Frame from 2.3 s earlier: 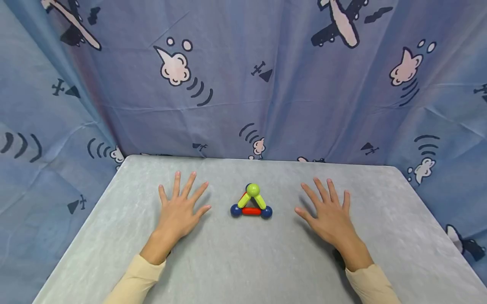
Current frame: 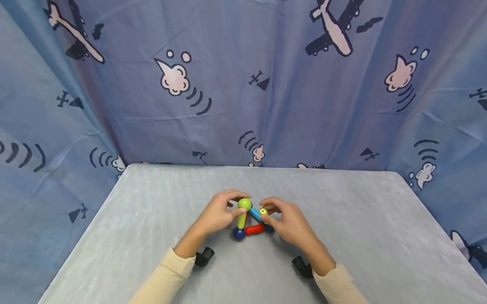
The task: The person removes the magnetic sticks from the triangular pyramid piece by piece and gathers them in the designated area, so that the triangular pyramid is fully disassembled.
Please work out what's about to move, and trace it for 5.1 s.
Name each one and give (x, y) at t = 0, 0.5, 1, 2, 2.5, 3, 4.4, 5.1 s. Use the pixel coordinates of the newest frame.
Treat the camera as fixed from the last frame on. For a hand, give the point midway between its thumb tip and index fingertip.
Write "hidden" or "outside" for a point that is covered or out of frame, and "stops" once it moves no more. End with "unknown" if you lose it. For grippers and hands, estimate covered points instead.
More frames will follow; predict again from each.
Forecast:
lime green ball: (244, 204) (231, 202) (221, 204) (222, 216) stops
lime green magnetic stick: hidden (240, 203) (233, 204) (235, 211) (237, 211) (238, 211) stops
lime green magnetic stick: (242, 220) (234, 217) (229, 218) (233, 225) stops
left hand: (256, 203) (243, 201) (232, 203) (232, 217) stops
right hand: (268, 211) (282, 214) (290, 219) (299, 228) (299, 226) (262, 213) (240, 213) (240, 218)

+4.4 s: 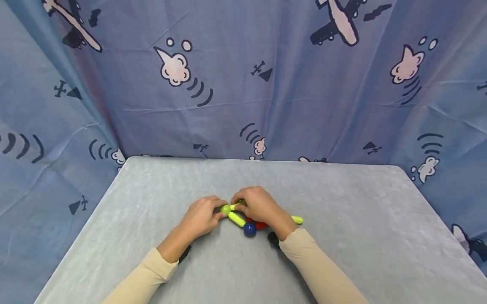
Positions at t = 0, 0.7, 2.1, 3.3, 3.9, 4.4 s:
lime green ball: (225, 210) (225, 210) (222, 205) (220, 185) stops
left hand: (235, 209) (234, 210) (233, 204) (231, 184) (233, 185) (237, 184)
right hand: (241, 207) (242, 212) (257, 214) (273, 212) (273, 211) (267, 203)

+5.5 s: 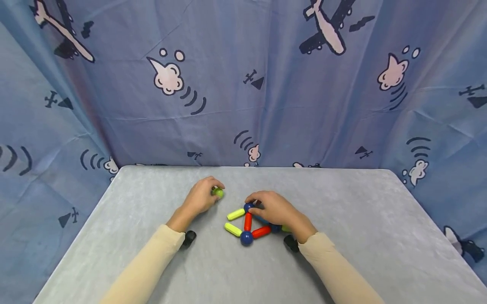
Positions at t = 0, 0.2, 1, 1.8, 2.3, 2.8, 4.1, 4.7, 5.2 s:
lime green ball: (218, 193) (217, 193) (224, 180) (219, 193) (219, 197) stops
lime green magnetic stick: (236, 215) (236, 215) (236, 215) (236, 215) (236, 215) (236, 220) (214, 214) (209, 209) (210, 209)
left hand: (231, 192) (234, 194) (236, 181) (231, 193) (234, 200) (247, 219) (224, 212) (221, 208) (235, 216)
right hand: (255, 207) (256, 208) (256, 211) (257, 212) (255, 212) (255, 213) (260, 211) (270, 215) (265, 233)

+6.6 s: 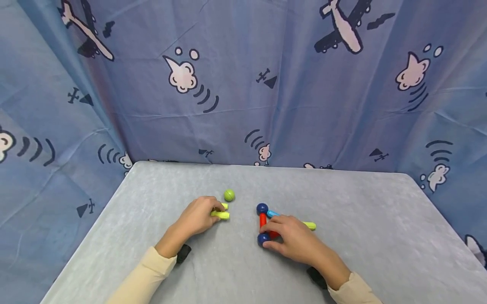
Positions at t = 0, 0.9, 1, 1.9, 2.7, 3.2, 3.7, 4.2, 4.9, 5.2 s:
magnetic stick and ball pyramid frame: (271, 226) (272, 226) (272, 226) (274, 225) (275, 226) (275, 225) (275, 225) (275, 226) (278, 228) (281, 228)
left hand: (231, 216) (221, 213) (222, 212) (221, 212) (223, 210) (267, 206) (274, 206) (274, 208) (270, 209) (266, 213)
right hand: (270, 241) (269, 241) (270, 240) (279, 231) (282, 215) (279, 215) (279, 215) (279, 217) (282, 215) (286, 214)

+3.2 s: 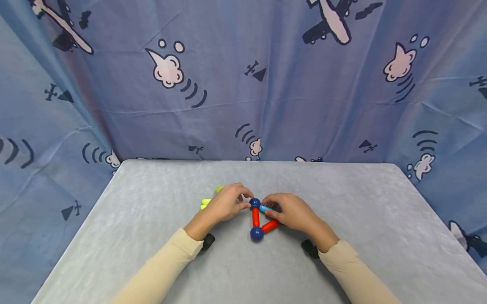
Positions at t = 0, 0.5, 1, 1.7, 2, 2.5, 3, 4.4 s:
magnetic stick and ball pyramid frame: (267, 220) (267, 220) (268, 221) (270, 222) (273, 223) (278, 224) (280, 224) (286, 221)
dark blue ball: (255, 203) (255, 203) (255, 204) (251, 205) (247, 207) (240, 216) (235, 225) (234, 229)
red magnetic stick: (256, 218) (256, 218) (255, 218) (255, 219) (255, 221) (254, 225) (251, 228) (249, 231)
left hand: (259, 201) (266, 201) (266, 203) (262, 204) (258, 209) (252, 217) (246, 225) (244, 229)
right hand: (271, 210) (271, 209) (271, 211) (274, 210) (278, 208) (282, 207) (286, 206) (253, 229)

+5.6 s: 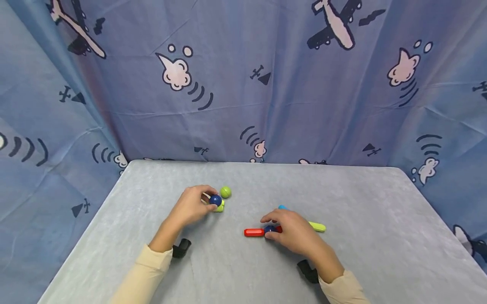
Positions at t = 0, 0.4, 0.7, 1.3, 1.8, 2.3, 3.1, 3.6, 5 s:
magnetic stick and ball pyramid frame: (280, 227) (280, 228) (280, 228) (272, 226) (269, 225) stops
dark blue ball: (215, 200) (211, 192) stops
red magnetic stick: (254, 232) (255, 232) (253, 232) (247, 226) (243, 225) (241, 228) (241, 230) (241, 230) (226, 226)
left hand: (226, 201) (222, 191) (222, 189) (224, 190) (223, 189) (241, 208) (251, 229) (251, 230) (235, 227)
right hand: (271, 230) (274, 234) (274, 233) (266, 228) (263, 227) (261, 229) (263, 230) stops

